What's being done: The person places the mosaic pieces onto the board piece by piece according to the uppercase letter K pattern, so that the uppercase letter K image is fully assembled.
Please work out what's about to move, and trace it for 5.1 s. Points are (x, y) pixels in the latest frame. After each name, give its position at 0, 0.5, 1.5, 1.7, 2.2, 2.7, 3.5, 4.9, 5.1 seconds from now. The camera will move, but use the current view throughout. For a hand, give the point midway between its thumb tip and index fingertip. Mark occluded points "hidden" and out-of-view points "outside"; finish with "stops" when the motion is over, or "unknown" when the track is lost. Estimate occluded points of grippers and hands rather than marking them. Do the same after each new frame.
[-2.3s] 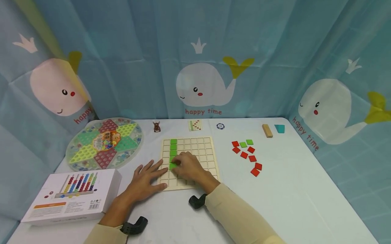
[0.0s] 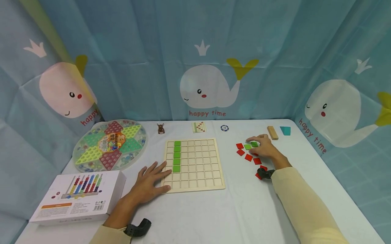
green square tile: (247, 146) (251, 142) (232, 148) (222, 152) (196, 164) (180, 173) (176, 176) stops
right hand: (246, 147) (248, 143) (230, 152) (219, 156) (192, 167) (175, 177) (174, 173) (250, 137) (252, 139)

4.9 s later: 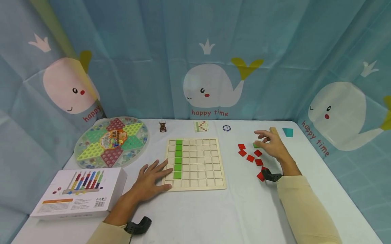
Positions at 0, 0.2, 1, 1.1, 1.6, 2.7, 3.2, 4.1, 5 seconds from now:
green square tile: (256, 145) (256, 145) (257, 144) (257, 143) (262, 140) (236, 149) (204, 162) (178, 183) (177, 183)
right hand: (253, 138) (255, 140) (256, 145) (257, 145) (261, 141) (235, 152) (201, 164) (175, 185) (192, 165)

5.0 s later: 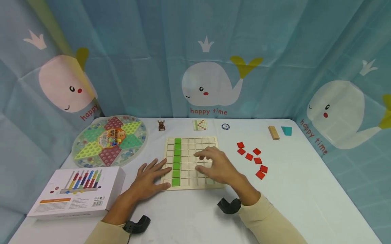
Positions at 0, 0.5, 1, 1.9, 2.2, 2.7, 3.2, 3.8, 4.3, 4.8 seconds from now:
red square tile: (257, 151) (257, 151) (257, 151) (258, 144) (255, 137) (234, 131) (211, 136) (205, 141) stops
right hand: (191, 163) (236, 141) (254, 145) (257, 145) (254, 138) (231, 132) (208, 136) (201, 139) (205, 134) (224, 131)

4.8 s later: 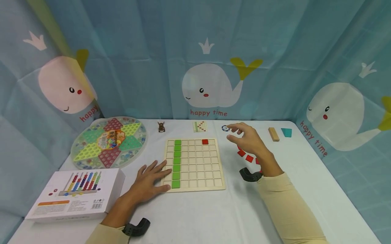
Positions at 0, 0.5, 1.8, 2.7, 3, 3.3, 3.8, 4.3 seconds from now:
red square tile: (259, 175) (259, 175) (258, 161) (230, 148) (219, 146) (211, 144) (202, 146) (200, 147)
right hand: (224, 132) (246, 146) (256, 163) (227, 150) (216, 147) (207, 146) (198, 148) (196, 148)

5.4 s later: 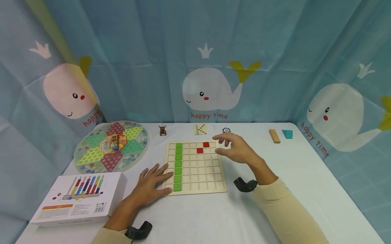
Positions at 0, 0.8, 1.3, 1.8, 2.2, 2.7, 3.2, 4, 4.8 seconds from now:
red square tile: (266, 172) (266, 172) (266, 172) (268, 172) (267, 174) (266, 181) (263, 176) (241, 153) (206, 146)
right hand: (211, 146) (255, 158) (264, 170) (265, 175) (266, 173) (263, 182) (261, 179) (239, 157) (201, 149)

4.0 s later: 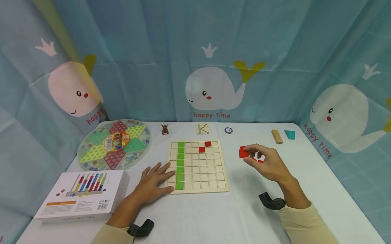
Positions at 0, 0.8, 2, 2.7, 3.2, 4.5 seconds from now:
red square tile: (244, 153) (208, 145) (195, 155) stops
right hand: (241, 156) (204, 148) (191, 157) (208, 149) (241, 154) (263, 161)

